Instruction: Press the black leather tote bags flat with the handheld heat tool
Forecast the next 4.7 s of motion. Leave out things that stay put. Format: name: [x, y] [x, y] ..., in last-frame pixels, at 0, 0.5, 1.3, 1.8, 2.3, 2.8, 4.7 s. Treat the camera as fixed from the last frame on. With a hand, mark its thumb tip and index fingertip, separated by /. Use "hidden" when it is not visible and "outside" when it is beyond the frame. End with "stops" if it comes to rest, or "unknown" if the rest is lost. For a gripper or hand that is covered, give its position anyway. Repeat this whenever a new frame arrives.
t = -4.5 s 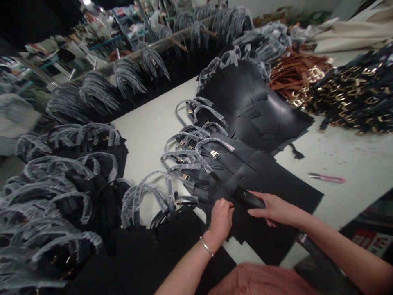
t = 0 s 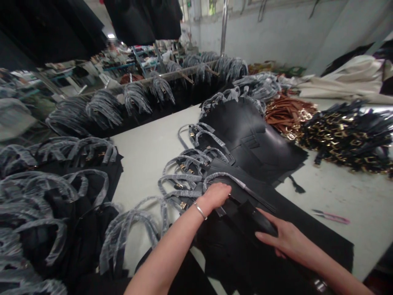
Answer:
black handheld heat tool with hose: [262, 220] [271, 242] [274, 237] [284, 260] [286, 215] [278, 212] outside
black leather tote bag with gold clasp: [261, 246] [279, 257] [277, 259] [277, 259] [276, 254] [276, 254] [271, 265]
left hand: [227, 197]/[229, 198] [241, 228]/[241, 229] [249, 239]/[251, 241] [261, 254]/[259, 245] [263, 249]/[264, 229] [269, 251]/[269, 234] [231, 235]/[231, 239]
right hand: [258, 232]/[255, 210] [266, 255]/[255, 232] [272, 253]/[265, 227] [281, 279]/[269, 245] [281, 225]/[278, 211] [272, 217]/[269, 208] outside/[392, 250]

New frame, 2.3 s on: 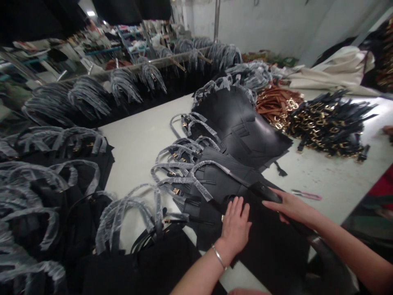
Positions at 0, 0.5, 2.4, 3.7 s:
black handheld heat tool with hose: [268, 193] [262, 191] [369, 224] [257, 206]
black leather tote bag with gold clasp: [258, 225] [258, 225] [253, 234] [250, 219]
left hand: [247, 223]/[248, 206] [252, 224]/[253, 211] [220, 213]/[219, 217] [239, 226]/[243, 214]
right hand: [263, 201]/[262, 191] [255, 196]/[254, 189] [349, 227]/[349, 215] [256, 215]/[252, 196]

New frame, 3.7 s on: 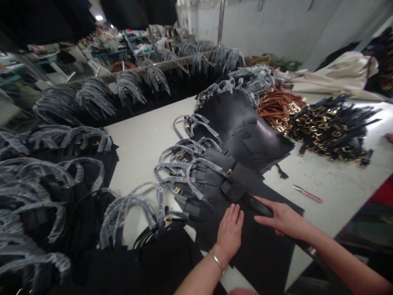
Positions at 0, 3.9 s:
stack of black tote bags with wrapped handles: [157, 264] [152, 294]
left hand: [240, 226]/[244, 214] [108, 249]/[102, 241]

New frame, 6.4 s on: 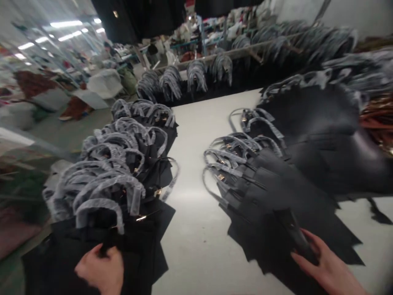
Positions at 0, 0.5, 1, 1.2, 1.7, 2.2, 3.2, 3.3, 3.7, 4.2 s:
black handheld heat tool with hose: hidden [291, 217] [285, 194] [278, 184] [280, 175] [281, 180] [268, 214] [274, 218] [264, 256] [258, 252]
stack of black tote bags with wrapped handles: [104, 258] [131, 232] stops
left hand: [115, 244]/[110, 241] [268, 240]/[269, 223] [273, 267]/[274, 251] [273, 268]/[273, 251] [273, 267]/[273, 251] [274, 267]/[274, 251] [268, 277]/[277, 270] [267, 277]/[276, 269] [270, 287]/[272, 288] [269, 288]/[271, 287]

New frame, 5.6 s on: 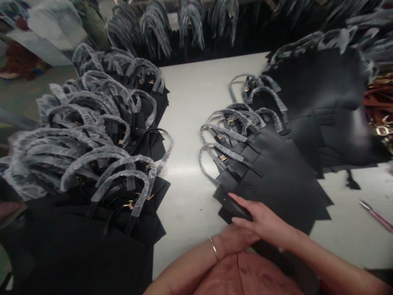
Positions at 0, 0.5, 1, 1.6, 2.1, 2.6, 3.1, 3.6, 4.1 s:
black handheld heat tool with hose: [236, 209] [290, 213] [277, 207] [269, 201] [332, 211] [356, 211] [378, 200] [371, 204] [332, 184]
left hand: [253, 237]/[262, 237] [248, 186]/[244, 182] [246, 183]/[246, 183] [244, 180]/[244, 182] [247, 186]/[245, 178] [287, 206]/[294, 193] [278, 205]/[290, 195] [279, 183]/[282, 173] [268, 169]/[273, 161]
right hand: [236, 219]/[229, 195] [290, 222]/[287, 203] [280, 218]/[274, 197] [270, 207]/[262, 192] [329, 214]/[325, 202] [353, 206]/[343, 205] [374, 200]/[367, 191] [366, 200]/[353, 190] [333, 187]/[324, 176]

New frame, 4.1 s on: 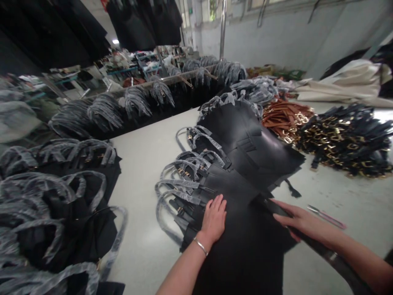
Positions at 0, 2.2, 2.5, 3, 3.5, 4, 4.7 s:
black handheld heat tool with hose: [273, 209] hidden [265, 239] [261, 233] [264, 256] [248, 242] [246, 259]
black leather tote bag with gold clasp: [236, 258] [265, 294] [251, 274] stops
left hand: [224, 211]/[226, 200] [224, 258]/[230, 255] [251, 279]/[252, 261] [250, 278]/[251, 260] [247, 284]/[253, 273] outside/[258, 288] outside/[260, 294]

